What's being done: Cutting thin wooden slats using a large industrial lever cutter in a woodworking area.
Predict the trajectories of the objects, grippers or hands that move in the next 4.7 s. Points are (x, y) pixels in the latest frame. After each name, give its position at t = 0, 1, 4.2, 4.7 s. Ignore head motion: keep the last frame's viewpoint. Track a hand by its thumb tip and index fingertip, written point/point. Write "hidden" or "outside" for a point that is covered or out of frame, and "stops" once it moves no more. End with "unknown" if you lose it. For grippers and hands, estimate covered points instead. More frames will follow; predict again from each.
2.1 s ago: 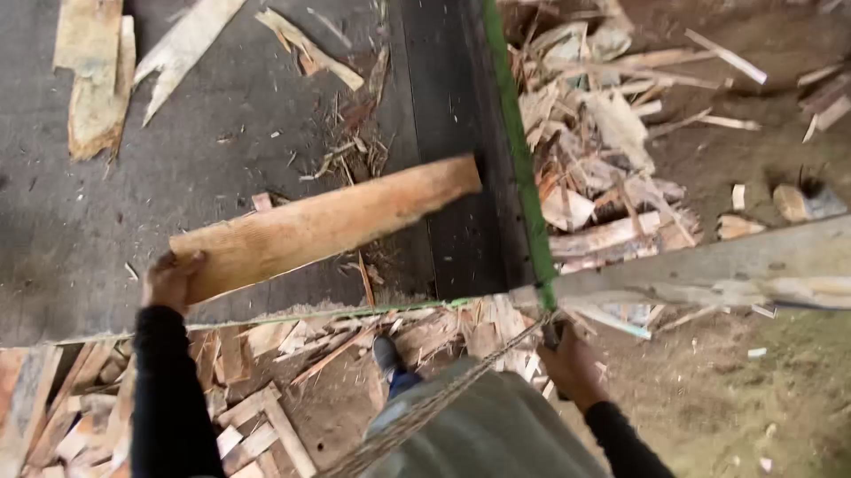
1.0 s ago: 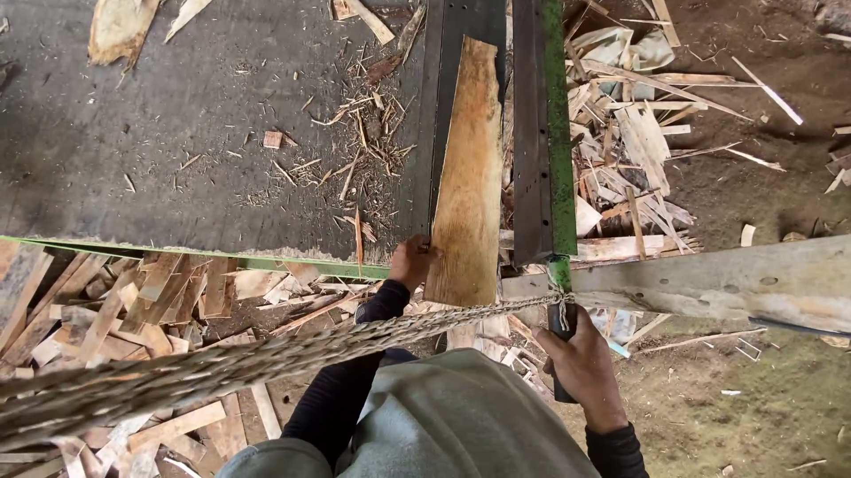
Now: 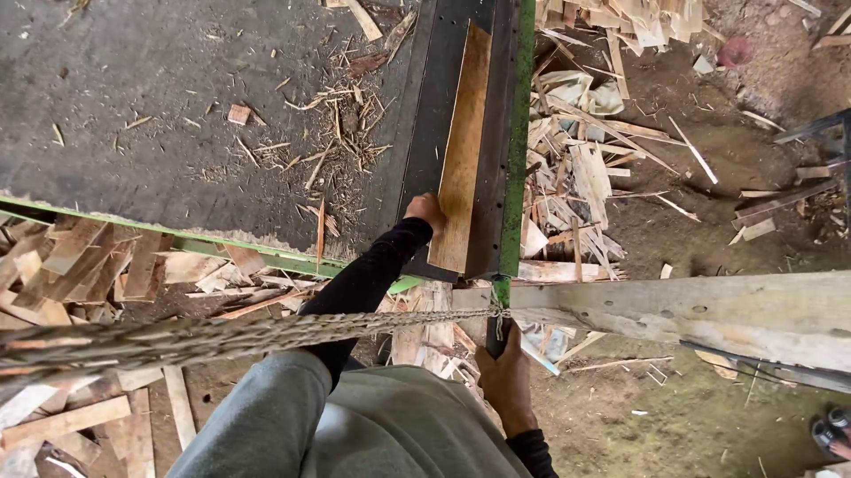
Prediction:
pale curved wooden slat with a ragged end: hidden hidden outside (172, 61)
green cutter lever with steel blade: (507, 149) (499, 146) outside outside
left hand: (438, 214)/(433, 207) (439, 219)/(429, 204) (118, 54)/(112, 35) outside
right hand: (478, 348)/(507, 318) (468, 343)/(489, 324) unknown

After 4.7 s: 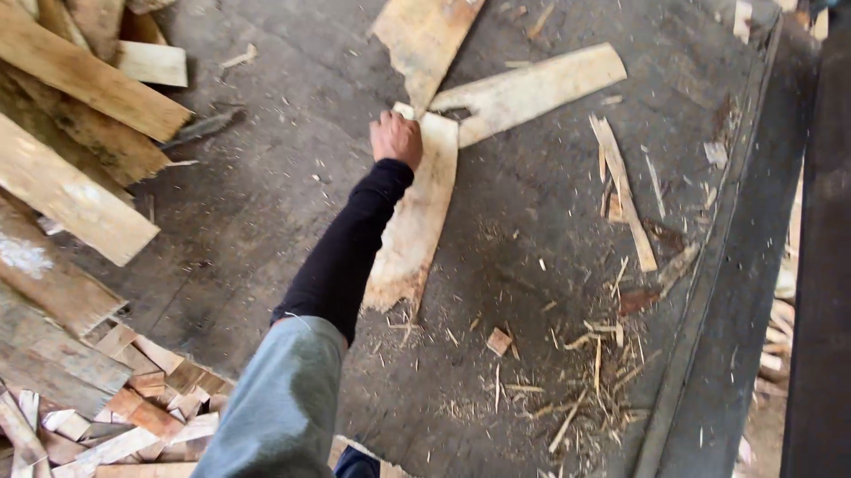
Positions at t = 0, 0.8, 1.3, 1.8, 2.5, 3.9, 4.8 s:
tan wooden slat with a dark knot: (425, 35) (432, 257) (482, 326) outside outside outside outside
pale curved wooden slat with a ragged end: (415, 212) (418, 140) (460, 198) (563, 366) (590, 443) stops
green cutter lever with steel blade: (824, 266) (824, 266) (824, 266) (824, 266) (824, 266) outside outside
left hand: (413, 131)/(407, 132) (409, 284)/(377, 246) (441, 334)/(420, 292) outside outside outside/(669, 463) outside/(673, 445)

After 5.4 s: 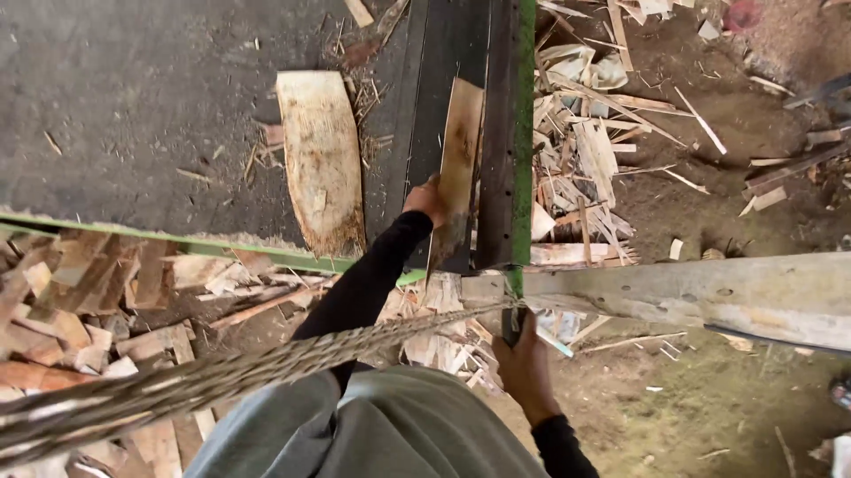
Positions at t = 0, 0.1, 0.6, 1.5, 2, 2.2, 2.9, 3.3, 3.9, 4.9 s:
tan wooden slat with a dark knot: (457, 166) (433, 165) (385, 189) (386, 204) (332, 251) (57, 324) hidden hidden hidden hidden
pale curved wooden slat with a ragged end: (322, 162) (322, 162) (322, 162) (322, 162) (322, 162) (322, 162) (329, 163) (427, 175) (455, 165) (447, 154)
green cutter lever with steel blade: (508, 146) (515, 153) (516, 173) (511, 164) (527, 145) (521, 120) (523, 135) (523, 150) (527, 146) (514, 146)
left hand: (438, 208)/(433, 170) (437, 208)/(427, 184) (396, 199)/(396, 200) (406, 217)/(405, 215) (350, 263)/(343, 255) (170, 315)/(186, 296) (331, 202)/(277, 169) (402, 199)/(400, 190) (432, 188)/(423, 186) (468, 192)/(443, 160)
right hand: (495, 337)/(519, 309) (504, 340)/(529, 310) (505, 344)/(529, 316) (497, 342)/(514, 325) (502, 335)/(522, 316) (502, 336)/(523, 323) (508, 338)/(530, 326) (511, 339)/(536, 320) (519, 336)/(547, 310) (501, 337)/(519, 323)

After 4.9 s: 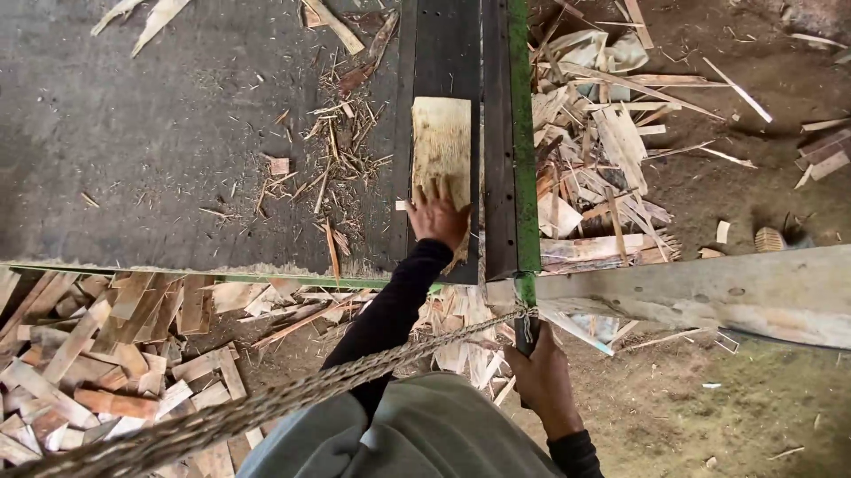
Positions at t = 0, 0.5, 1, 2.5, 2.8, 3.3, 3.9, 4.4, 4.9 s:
pale curved wooden slat with a ragged end: (441, 166) (426, 170) (445, 189) (458, 187) (455, 188) (436, 193) (406, 228) (402, 232) (394, 246)
green cutter lever with steel blade: (511, 149) (518, 148) (519, 151) (499, 160) (498, 165) (506, 162) (509, 183) (535, 177) (509, 174)
left hand: (466, 201)/(438, 172) (447, 204)/(430, 182) (409, 203)/(411, 196) (445, 201)/(441, 174) (448, 202)/(445, 183) (441, 223)/(427, 198) (417, 233)/(419, 233) (419, 239)/(419, 233) (417, 238)/(417, 242)
right hand: (508, 347)/(527, 331) (512, 344)/(531, 333) (520, 344)/(535, 323) (506, 345)/(534, 312) (504, 350)/(524, 321) (504, 348)/(524, 327) (510, 354)/(530, 324) (536, 355)/(559, 316) (500, 348)/(515, 331)

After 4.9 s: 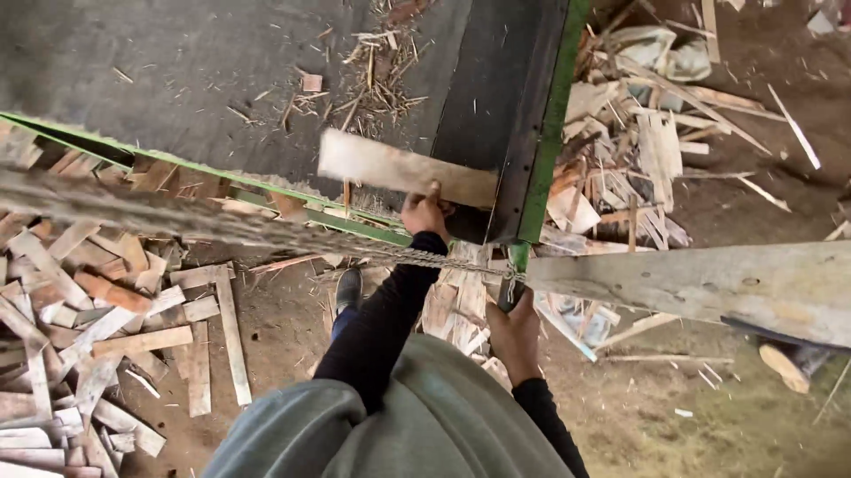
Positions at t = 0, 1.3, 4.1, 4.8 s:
pale curved wooden slat with a ragged end: (410, 170) (25, 346) hidden hidden
green cutter lever with steel blade: (543, 130) (516, 157) (278, 206) (278, 206)
left hand: (434, 181)/(432, 186) (22, 393)/(73, 380) (643, 373)/(598, 329) (720, 207)/(691, 214)
right hand: (490, 303)/(509, 292) (538, 269)/(544, 278) unknown

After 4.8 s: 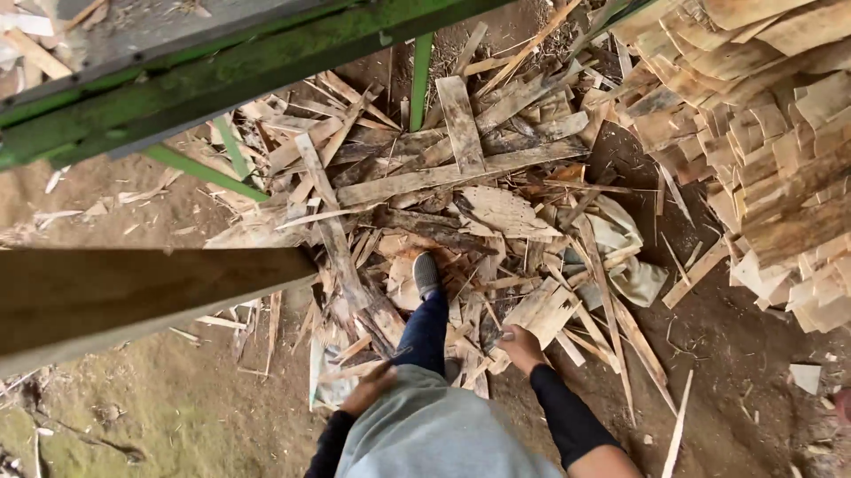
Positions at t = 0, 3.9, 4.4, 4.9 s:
bunch of long thin wood offcuts: (452, 177) (488, 173) (488, 144) (505, 158)
right hand: (497, 339)/(506, 326) (468, 195)/(468, 190) (464, 166)/(459, 155) (472, 179)/(472, 178)

